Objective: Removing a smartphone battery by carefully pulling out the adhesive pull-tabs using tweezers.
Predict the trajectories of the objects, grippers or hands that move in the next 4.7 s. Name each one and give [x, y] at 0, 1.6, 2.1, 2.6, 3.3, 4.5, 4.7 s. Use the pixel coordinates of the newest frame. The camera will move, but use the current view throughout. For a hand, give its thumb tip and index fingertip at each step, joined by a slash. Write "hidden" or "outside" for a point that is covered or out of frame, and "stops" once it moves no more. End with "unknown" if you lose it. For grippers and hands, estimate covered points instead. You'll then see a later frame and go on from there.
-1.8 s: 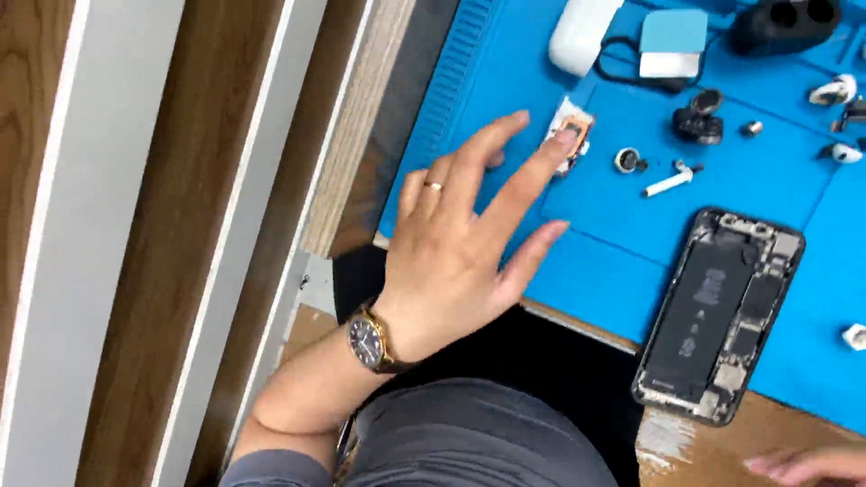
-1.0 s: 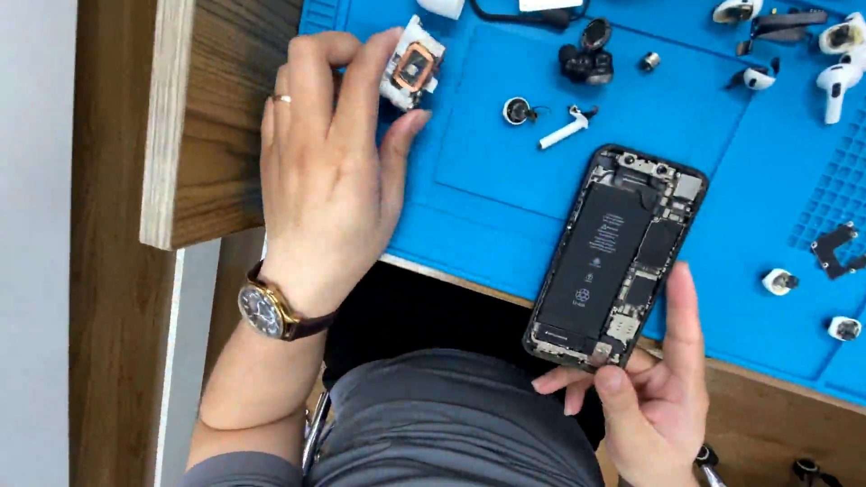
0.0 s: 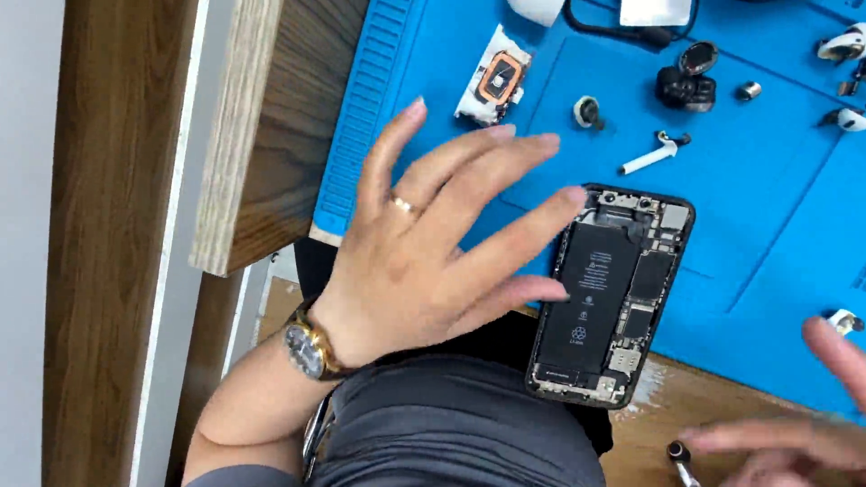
opened black smartphone with exposed battery: [610, 298] [610, 298] [619, 293] [614, 294] [616, 304] stops

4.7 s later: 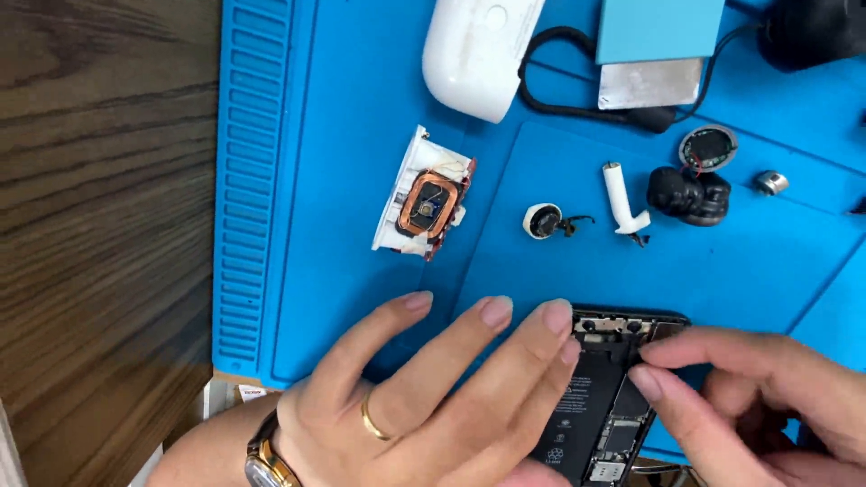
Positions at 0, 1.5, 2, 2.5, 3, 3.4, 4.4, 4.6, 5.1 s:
opened black smartphone with exposed battery: [598, 409] [586, 392] [590, 395] [591, 399] [571, 394] [570, 383] [568, 430] [566, 427] [575, 423]
front camera module with silver bracket and flex cables: [612, 327] [599, 314] [607, 310] [609, 313] [593, 320] [593, 356] [742, 452] outside outside
left hand: outside/[578, 351] outside/[544, 337] outside/[548, 339] outside/[547, 339] outside/[544, 345] [559, 485]/[542, 356] outside/[568, 466] outside/[569, 446] outside/[566, 427]
right hand: [640, 372]/[655, 345] [633, 369]/[643, 333] [645, 390]/[654, 352] [641, 381]/[653, 347] [619, 340]/[623, 328] [714, 370]/[752, 349] [774, 479]/[783, 462] outside outside

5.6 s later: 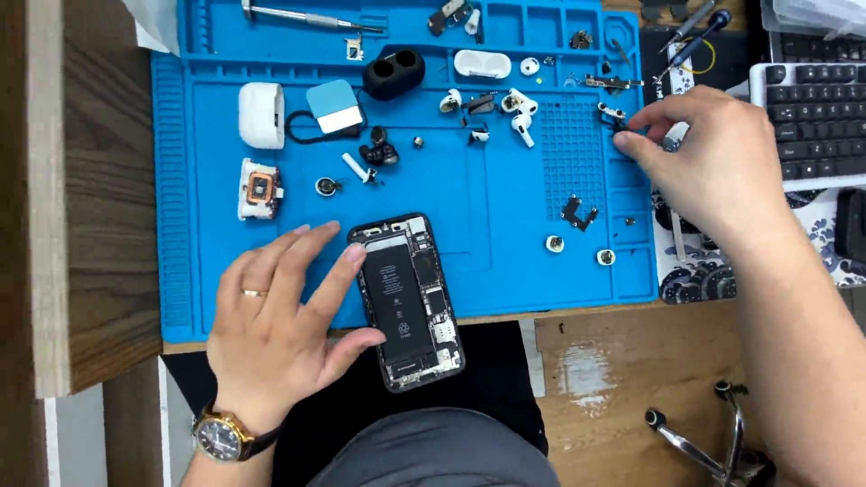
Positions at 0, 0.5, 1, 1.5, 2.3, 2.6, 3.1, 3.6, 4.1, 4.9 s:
opened black smartphone with exposed battery: [406, 302] [391, 314] [389, 312] [390, 295] [422, 339] [411, 376] [351, 376] [393, 389] [372, 387] [449, 364]
front camera module with silver bracket and flex cables: [612, 115] [616, 82] [557, 15] hidden hidden hidden hidden hidden hidden hidden
left hand: [383, 339]/[362, 247] [385, 344]/[358, 247] [389, 344]/[362, 250] [395, 336]/[366, 264] [365, 403]/[380, 351] [325, 376]/[375, 296] [297, 378]/[427, 334] [379, 393]/[456, 353] [382, 421]/[449, 347] [417, 347]/[481, 302]
right hand: [621, 136]/[633, 129] [642, 75]/[655, 68] [587, 4]/outside [573, 338]/[572, 328] [509, 405]/[497, 410] [539, 408]/[527, 411] [484, 373]/[480, 370] [455, 388]/[446, 352] [455, 387]/[452, 365] [471, 337]/[467, 314]

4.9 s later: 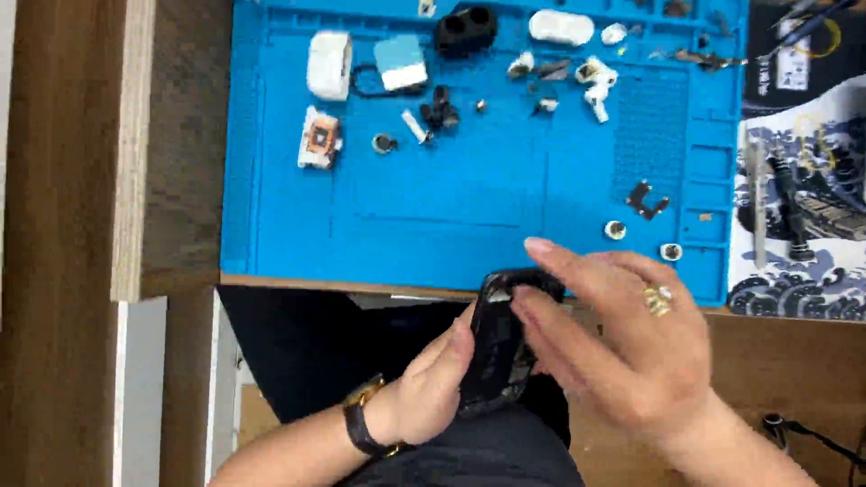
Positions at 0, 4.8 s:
opened black smartphone with exposed battery: [501, 341] [397, 259]
left hand: [463, 321]/[533, 286] [405, 251]/[487, 248]
right hand: [522, 319]/[521, 294] [517, 312]/[514, 277]

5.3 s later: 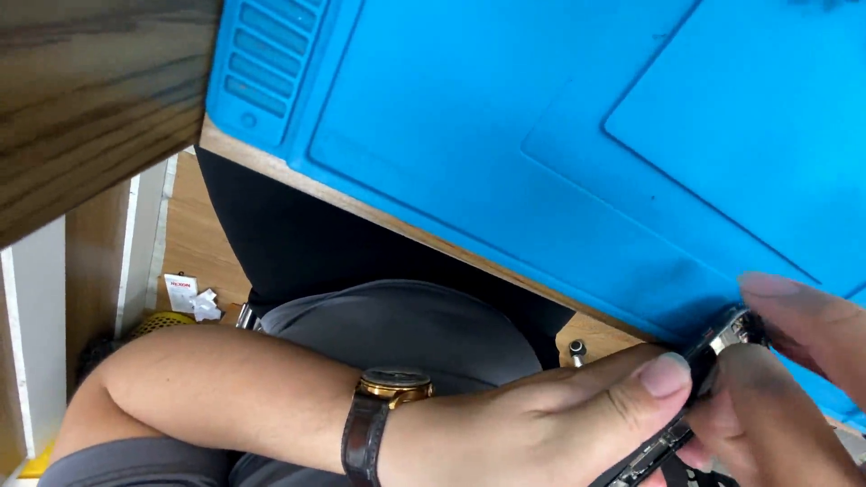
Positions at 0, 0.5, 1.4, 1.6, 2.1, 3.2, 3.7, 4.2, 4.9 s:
opened black smartphone with exposed battery: [681, 410] [690, 410] [685, 414] [684, 415] [667, 415] [645, 411] [637, 403] [644, 399] [647, 388]
left hand: [669, 367]/[747, 363] [677, 369]/[723, 406] [669, 376]/[706, 425] [681, 381]/[701, 434] [672, 364]/[713, 418] [665, 330]/[699, 456] [639, 303]/[693, 454] [640, 310]/[713, 423] [645, 310]/[716, 331]
right hand: [706, 399]/[711, 414] [729, 458]/[695, 382] [723, 411]/[725, 345] [724, 384]/[708, 359] [728, 359]/[718, 346] [697, 376]/[710, 320] [729, 310]/[733, 307] [695, 449]/[699, 308] [709, 373]/[705, 335]

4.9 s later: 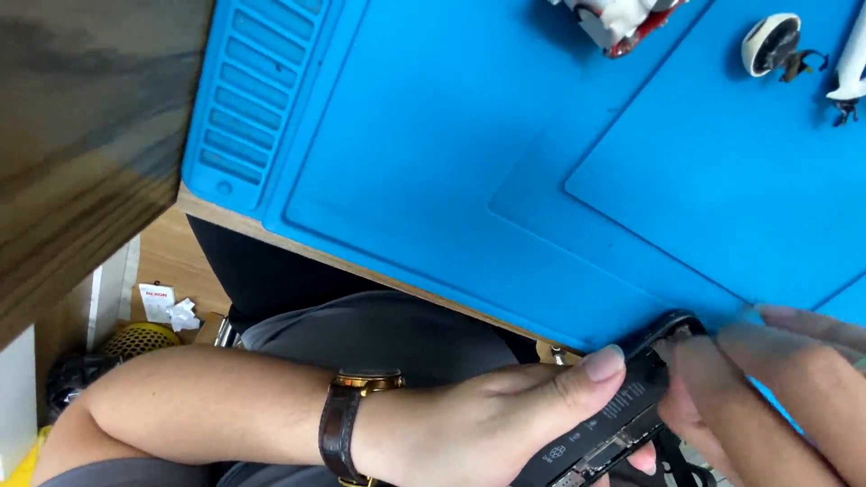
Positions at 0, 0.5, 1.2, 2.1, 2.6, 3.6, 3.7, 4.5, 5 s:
left hand: [611, 348]/[677, 358] [615, 350]/[679, 430] [610, 341]/[646, 440] [605, 341]/[654, 455] [610, 338]/outside [623, 341]/[661, 479] [624, 337]/[658, 475] [615, 333]/[650, 471] [617, 339]/[645, 468]
right hand: [673, 396]/[669, 359] [655, 458]/[668, 405] [666, 374]/[672, 408] [664, 393]/[663, 392] [704, 358]/[675, 393] [690, 347]/[690, 347] [705, 343]/[702, 326] [704, 402]/[701, 336] [700, 357]/[703, 350]

